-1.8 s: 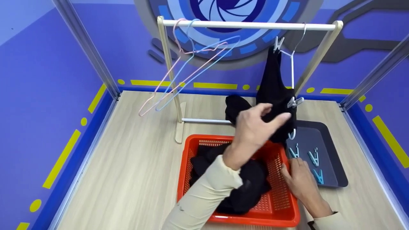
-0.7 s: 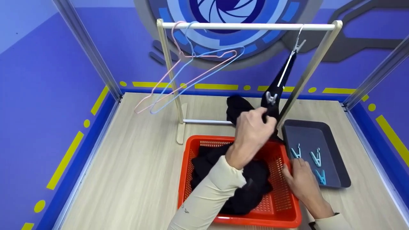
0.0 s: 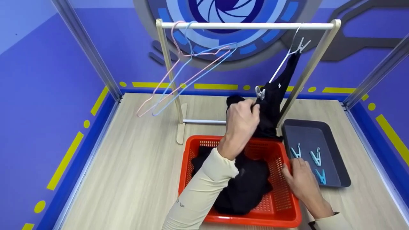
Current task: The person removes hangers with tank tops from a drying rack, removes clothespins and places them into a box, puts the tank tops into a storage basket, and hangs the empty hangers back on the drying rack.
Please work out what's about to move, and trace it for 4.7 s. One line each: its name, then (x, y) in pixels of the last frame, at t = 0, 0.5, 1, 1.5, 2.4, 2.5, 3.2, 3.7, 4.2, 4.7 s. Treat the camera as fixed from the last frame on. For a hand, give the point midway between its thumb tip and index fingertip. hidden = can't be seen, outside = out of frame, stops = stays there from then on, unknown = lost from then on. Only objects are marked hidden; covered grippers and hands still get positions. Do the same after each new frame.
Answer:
white wire hanger: (285, 61) (281, 58) (265, 53) (246, 60) (235, 103) (237, 112) (237, 132) (236, 136) (238, 140) (238, 139)
black tank top: (272, 105) (265, 105) (259, 104) (248, 106) (242, 124) (242, 126) (243, 134) stops
gray clothespin: (302, 46) (309, 48) (303, 41) (292, 43) (284, 92) (288, 104) (286, 133) (283, 139) (284, 144) (284, 143)
gray clothespin: (260, 93) (246, 88) (227, 86) (208, 95) (193, 127) (193, 132) (193, 142) (192, 144) stops
left hand: (259, 108) (245, 101) (228, 99) (210, 110) (194, 137) (194, 141) (192, 149) (191, 152) stops

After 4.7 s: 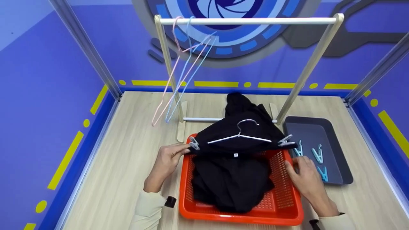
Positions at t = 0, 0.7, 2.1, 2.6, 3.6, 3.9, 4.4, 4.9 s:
gray clothespin: (286, 141) (285, 141) (284, 144) (294, 138) (310, 126) (302, 122) (297, 124) (294, 129)
right hand: (290, 164) (292, 142) (290, 146) (300, 141) (309, 127) (301, 122) (296, 125) (295, 132)

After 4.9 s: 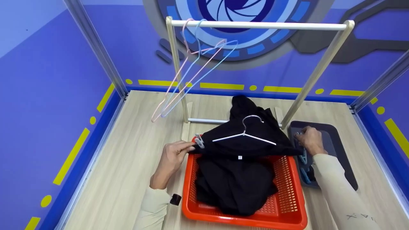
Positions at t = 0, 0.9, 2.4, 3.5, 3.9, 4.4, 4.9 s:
white wire hanger: (244, 137) (244, 136) (244, 137) (244, 136) (236, 137) (245, 136) (244, 136)
black tank top: (247, 131) (246, 130) (247, 131) (240, 130) (254, 125) (250, 130) (249, 130)
right hand: (300, 136) (301, 143) (293, 123) (245, 135) (225, 138) (208, 141) (200, 140)

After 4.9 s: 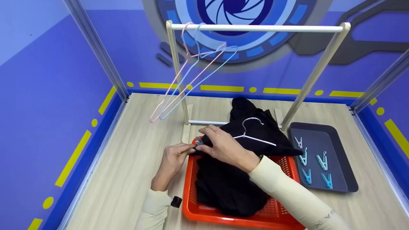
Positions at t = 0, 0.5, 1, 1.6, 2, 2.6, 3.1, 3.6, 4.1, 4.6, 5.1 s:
white wire hanger: (244, 137) (244, 137) (244, 137) (245, 136) (244, 136) (257, 139) (230, 139) (244, 137) stops
gray clothespin: (199, 142) (198, 141) (201, 143) (199, 134) (200, 133) (216, 133) (235, 139) (269, 141) (299, 129) (307, 127) (312, 131)
right hand: (200, 141) (199, 143) (201, 144) (199, 138) (200, 138) (217, 137) (235, 143) (270, 144) (299, 131) (308, 127) (313, 132)

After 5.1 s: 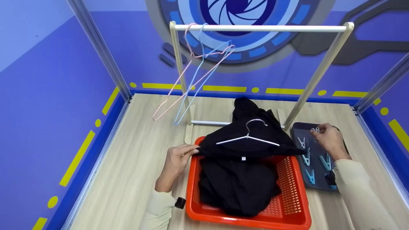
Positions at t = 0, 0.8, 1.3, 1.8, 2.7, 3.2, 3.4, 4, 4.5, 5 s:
white wire hanger: (247, 138) (248, 138) (247, 138) (248, 138) (247, 139) (248, 140) (248, 141) (246, 151) (251, 152) (265, 150)
gray clothespin: (315, 131) (319, 141) (319, 142) stops
left hand: (202, 152) (202, 151) (202, 151) (202, 152) (202, 152) (202, 152) (201, 151) (211, 152) (211, 153) (205, 149)
right hand: (316, 132) (323, 143) (324, 146) (318, 134) (269, 145) (269, 146) (271, 147) (272, 158) (277, 159) (287, 158)

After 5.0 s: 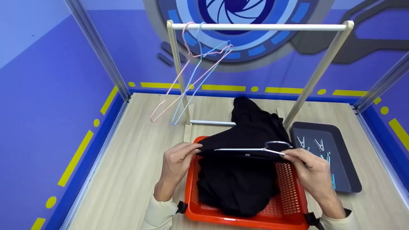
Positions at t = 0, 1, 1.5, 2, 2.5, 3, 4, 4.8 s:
white wire hanger: (263, 150) (284, 148) (286, 145) (269, 151) (250, 152) (247, 153) (234, 153) (209, 133)
black tank top: (250, 137) (253, 136) (256, 139) (255, 142) (254, 145) stops
left hand: (203, 150) (196, 148) (205, 152) (193, 150) (210, 157) (210, 159) (196, 157) (174, 155)
right hand: (286, 158) (306, 156) (305, 152) (295, 152) (278, 152) (274, 156) (302, 158) (296, 163)

